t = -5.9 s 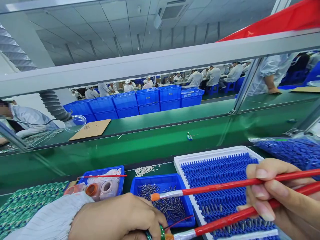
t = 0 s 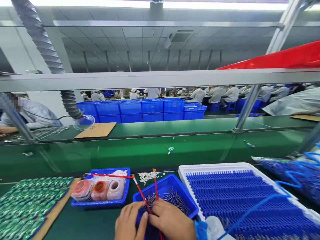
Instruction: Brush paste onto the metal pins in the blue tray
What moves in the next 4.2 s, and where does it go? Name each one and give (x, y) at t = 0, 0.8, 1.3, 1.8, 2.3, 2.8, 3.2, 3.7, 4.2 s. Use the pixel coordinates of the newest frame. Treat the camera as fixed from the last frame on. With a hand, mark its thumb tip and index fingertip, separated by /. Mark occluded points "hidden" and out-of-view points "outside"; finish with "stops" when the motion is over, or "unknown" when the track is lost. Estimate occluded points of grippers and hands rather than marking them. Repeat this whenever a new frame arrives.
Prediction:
red-handled brush: (147, 205) (154, 212) stops
red-handled brush: (157, 199) (167, 207) stops
handful of metal pins: hidden hidden hidden hidden hidden hidden (172, 200) (171, 180) (167, 178)
right hand: (151, 222)/(150, 221) (163, 227)/(151, 226) (179, 203)/(169, 198) (174, 209)/(165, 197) (175, 205)/(169, 198) (174, 207)/(166, 201) (173, 202)/(169, 200) (174, 180)/(169, 182) (173, 182)/(161, 181)

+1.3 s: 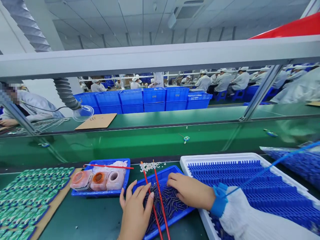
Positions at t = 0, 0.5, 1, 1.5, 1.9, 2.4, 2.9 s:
blue tray of metal pins: (163, 201) (163, 198) (165, 196) (167, 195) stops
handful of metal pins: hidden hidden hidden hidden (171, 189) (170, 171) (166, 170)
left hand: (149, 193)/(153, 185) (144, 185)/(144, 176) (145, 181)/(146, 173) (146, 182)/(147, 173) (151, 180)/(153, 172) (165, 157)/(173, 160) (160, 152)/(166, 151)
right hand: (179, 193)/(169, 189) (173, 198)/(164, 187) (174, 195)/(168, 187) (173, 196)/(165, 190) (172, 192)/(169, 190) (174, 172)/(168, 174) (173, 174)/(160, 174)

